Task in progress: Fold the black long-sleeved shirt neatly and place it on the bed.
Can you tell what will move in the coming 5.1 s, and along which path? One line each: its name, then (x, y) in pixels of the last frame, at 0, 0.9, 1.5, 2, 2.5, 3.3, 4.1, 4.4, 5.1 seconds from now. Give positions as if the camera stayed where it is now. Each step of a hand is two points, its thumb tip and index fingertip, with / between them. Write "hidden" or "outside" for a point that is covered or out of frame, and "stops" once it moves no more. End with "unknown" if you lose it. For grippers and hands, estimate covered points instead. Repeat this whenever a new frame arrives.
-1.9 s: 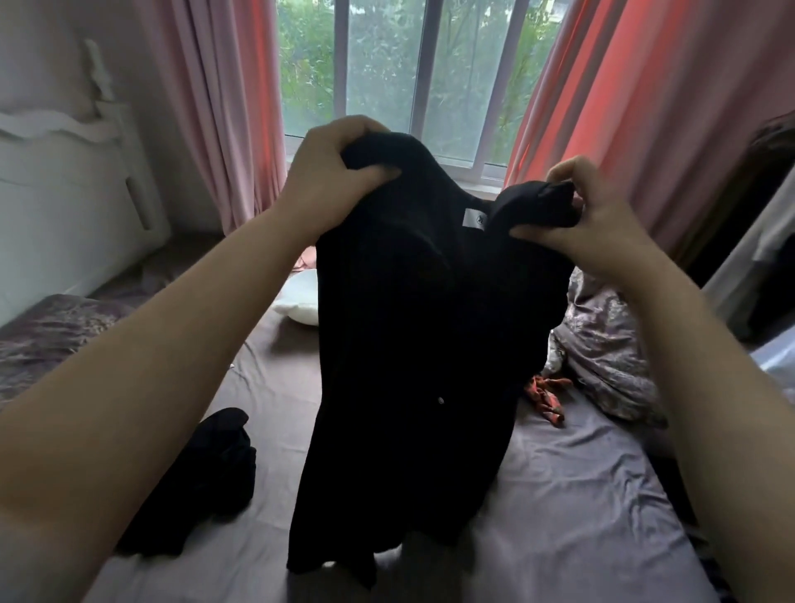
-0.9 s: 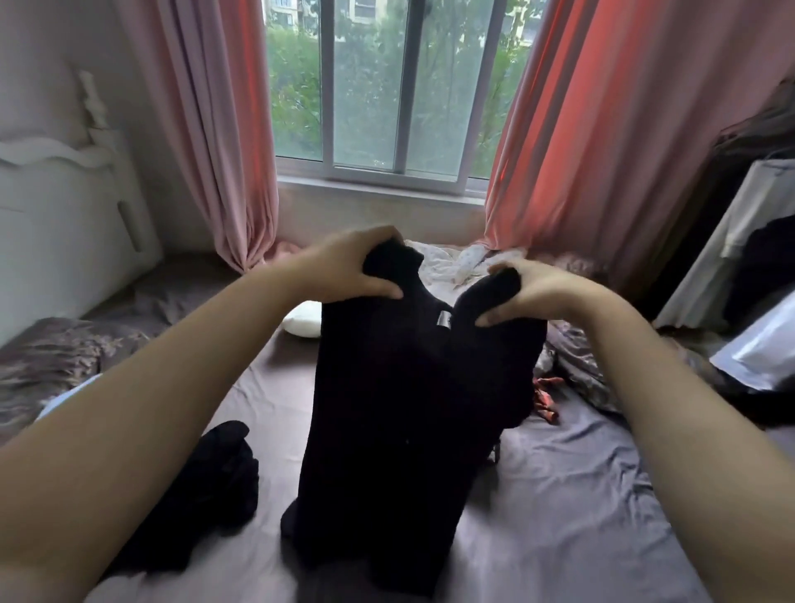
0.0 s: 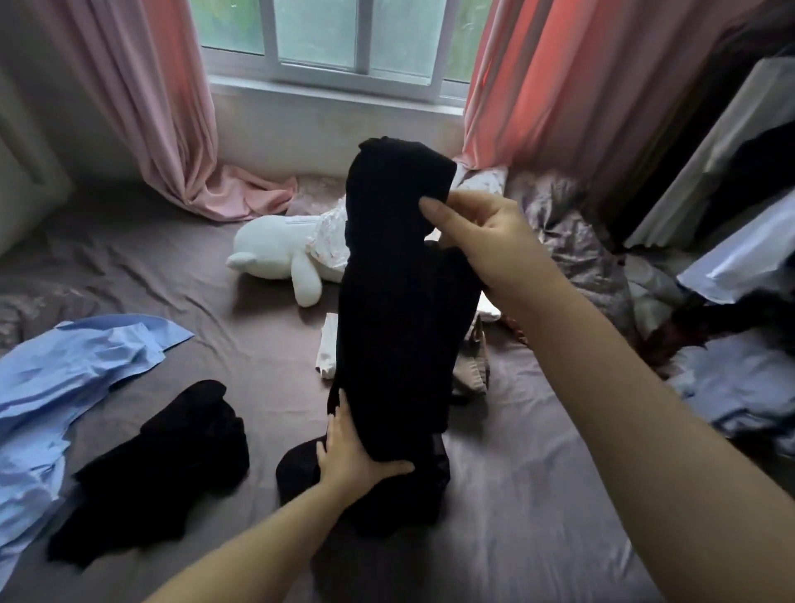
black button-up shirt with ruffled collar: (391, 361) (376, 461) (424, 503) (430, 506) (408, 495) (426, 507) (411, 474) (424, 466) (426, 511)
left hand: (414, 468)/(342, 392) (374, 447)/(374, 440) (439, 471)/(438, 450) (423, 486)/(438, 472) (461, 508)/(461, 508) (472, 462)/(471, 463) (463, 496)/(453, 498) (460, 493)/(457, 503) (486, 470)/(480, 461)
right hand: (422, 207)/(414, 212) (538, 423)/(535, 430) (470, 496)/(474, 520) (523, 523)/(532, 542) (467, 518)/(477, 492) (478, 480)/(483, 480) (491, 459)/(491, 457) (507, 437)/(503, 435) (471, 495)/(474, 494)

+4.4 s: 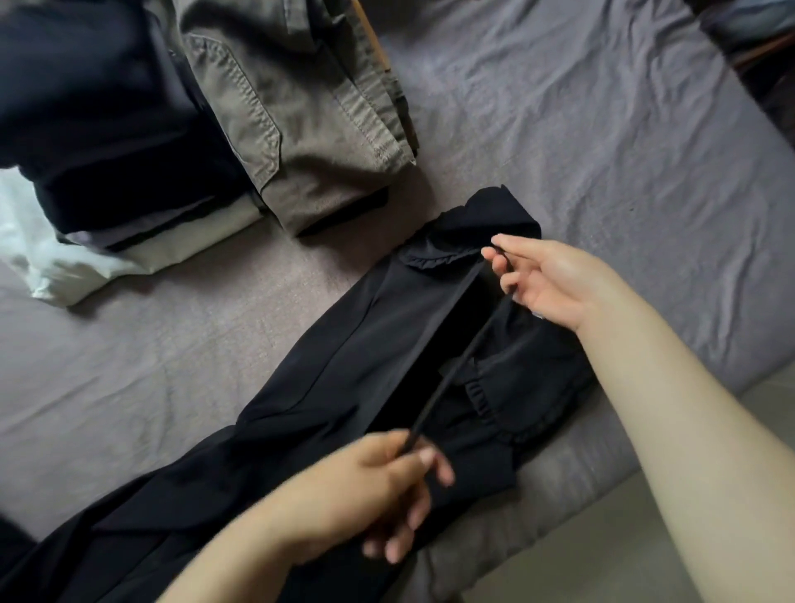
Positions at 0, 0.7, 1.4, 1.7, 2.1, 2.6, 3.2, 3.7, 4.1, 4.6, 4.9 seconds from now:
black button-up shirt with ruffled collar: (335, 423) (385, 464) (393, 448) (391, 459) (381, 463) (385, 465) (337, 413) (332, 424) stops
left hand: (434, 453)/(436, 478) (470, 321)/(452, 306) (439, 315)/(452, 335) (436, 329)/(435, 319) (420, 332)/(432, 333) (436, 326)/(430, 313) (442, 288)/(443, 302) (452, 309)/(448, 310) (440, 303)/(441, 307) (442, 307)/(441, 296) (454, 300)/(440, 285)
right hand: (493, 242)/(485, 239) (457, 381)/(461, 368) (472, 327)/(451, 324) (470, 336)/(474, 337) (457, 341)/(456, 343) (434, 447)/(426, 452) (480, 336)/(476, 337) (469, 296)/(472, 298) (467, 289)/(467, 290) (458, 288)/(456, 288) (458, 289)/(456, 288)

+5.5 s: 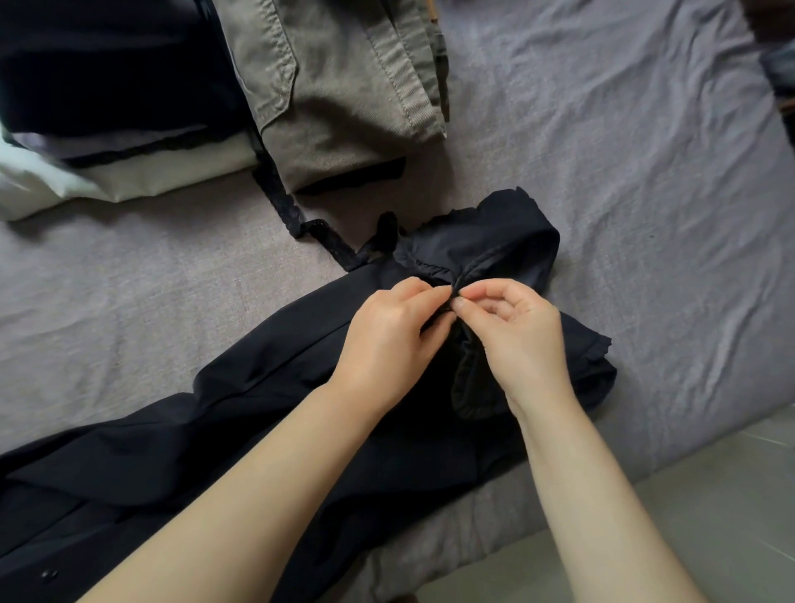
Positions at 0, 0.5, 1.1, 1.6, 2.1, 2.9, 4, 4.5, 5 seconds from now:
black button-up shirt with ruffled collar: (286, 404) (290, 414) (284, 404) (284, 406) (299, 417) (271, 463) (260, 463) (257, 465) (253, 472)
left hand: (450, 304)/(447, 288) (445, 298)/(436, 284) (437, 303)/(437, 290) (427, 307)/(434, 302) (423, 314)/(426, 305) (384, 382)/(384, 355) (390, 381)/(394, 375) (384, 385)/(386, 376) (383, 401)/(386, 383)
right hand: (454, 300)/(460, 292) (455, 293)/(463, 290) (450, 295)/(457, 281) (452, 308)/(440, 287) (450, 320)/(445, 311) (413, 400)/(407, 375) (405, 391)/(413, 404) (399, 398)/(394, 398) (405, 394)/(397, 391)

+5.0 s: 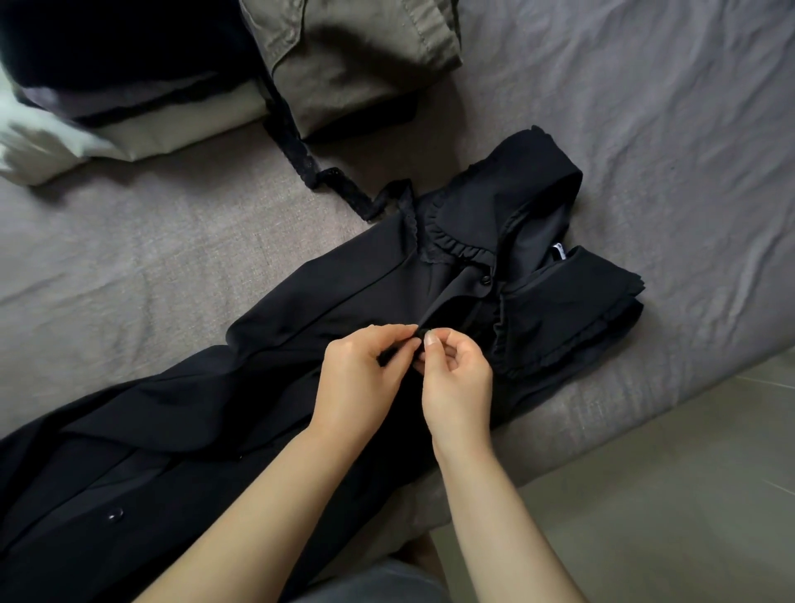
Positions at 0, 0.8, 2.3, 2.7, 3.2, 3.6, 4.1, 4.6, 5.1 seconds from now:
black button-up shirt with ruffled collar: (292, 410) (299, 414) (300, 412) (293, 417) (287, 418) (285, 422) (291, 421) (292, 412) (338, 424)
left hand: (412, 340)/(413, 323) (421, 331)/(420, 317) (382, 358)/(391, 332) (378, 347)/(387, 330) (399, 344)/(397, 325) (387, 344)/(395, 335) (392, 339)/(395, 334) (391, 328)/(402, 329) (347, 359)/(356, 346)
right hand: (431, 335)/(423, 332) (423, 339)/(408, 330) (404, 344)/(400, 360) (402, 335)/(406, 348) (408, 340)/(398, 353) (412, 342)/(404, 351) (404, 336)/(396, 356) (415, 327)/(417, 332) (379, 376)/(371, 374)

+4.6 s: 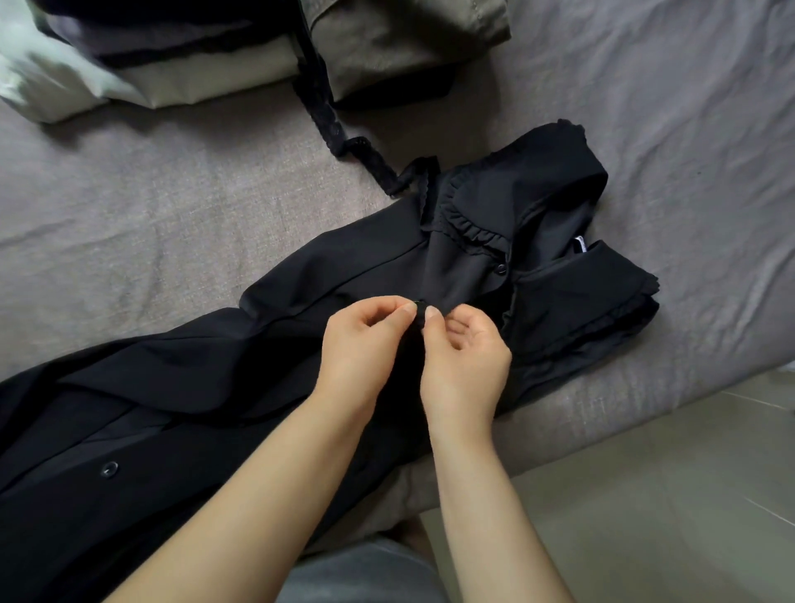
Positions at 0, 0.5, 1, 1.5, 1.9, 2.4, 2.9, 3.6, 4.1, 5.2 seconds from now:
black button-up shirt with ruffled collar: (304, 379) (347, 396) (355, 413) (325, 438) (325, 444) (233, 414) (228, 393) (202, 391) (191, 388) (188, 406)
left hand: (410, 304)/(421, 306) (360, 332)/(370, 321) (361, 332)/(360, 326) (333, 395)/(318, 374) (332, 366)/(335, 364) (332, 378)/(337, 372) (321, 357)/(330, 352) (323, 386)/(327, 382) (315, 413)/(311, 407) (308, 372)/(301, 373)
right hand: (434, 305)/(436, 310) (392, 352)/(384, 349) (374, 352)/(380, 372) (330, 400)/(343, 425) (351, 381)/(353, 371) (353, 386)/(369, 373) (337, 394)/(340, 382) (328, 378)/(324, 365) (320, 377)/(325, 363) (302, 364)/(337, 355)

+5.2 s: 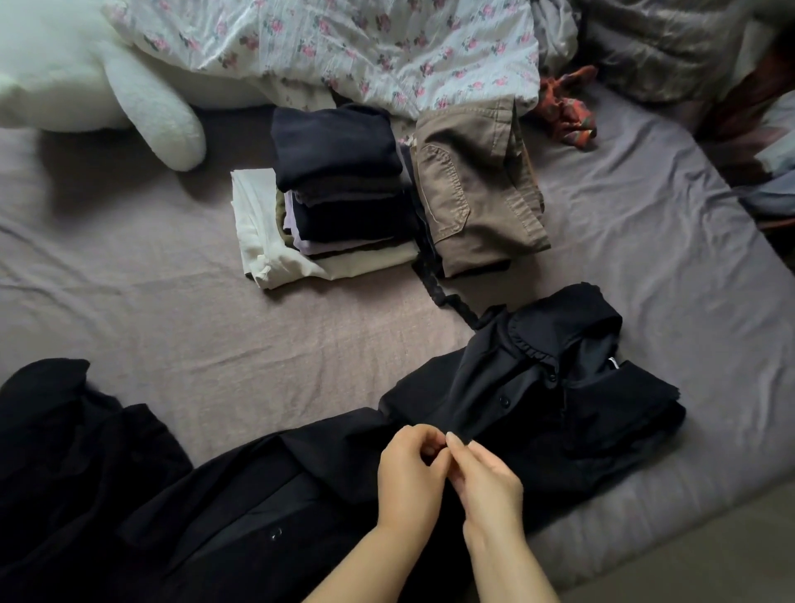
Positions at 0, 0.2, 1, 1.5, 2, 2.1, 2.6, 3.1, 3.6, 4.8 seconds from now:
black button-up shirt with ruffled collar: (366, 472) (369, 484) (413, 491) (366, 498) (319, 523) (317, 520) (360, 503) (372, 499) (365, 486) (354, 490)
left hand: (449, 447)/(450, 445) (451, 454)/(454, 447) (445, 445)/(449, 449) (315, 494)/(326, 447) (263, 512)/(226, 521) (251, 513)/(221, 514) (348, 498)/(336, 476) (347, 485)/(344, 473) (344, 476)/(346, 470) (348, 478)/(345, 476)
right hand: (444, 441)/(456, 441) (447, 449)/(456, 449) (453, 453)/(463, 446) (386, 515)/(385, 516) (351, 499)/(397, 501) (353, 499)/(389, 503) (381, 496)/(381, 482) (431, 518)/(430, 534) (372, 521)/(373, 493) (365, 498)/(363, 498)

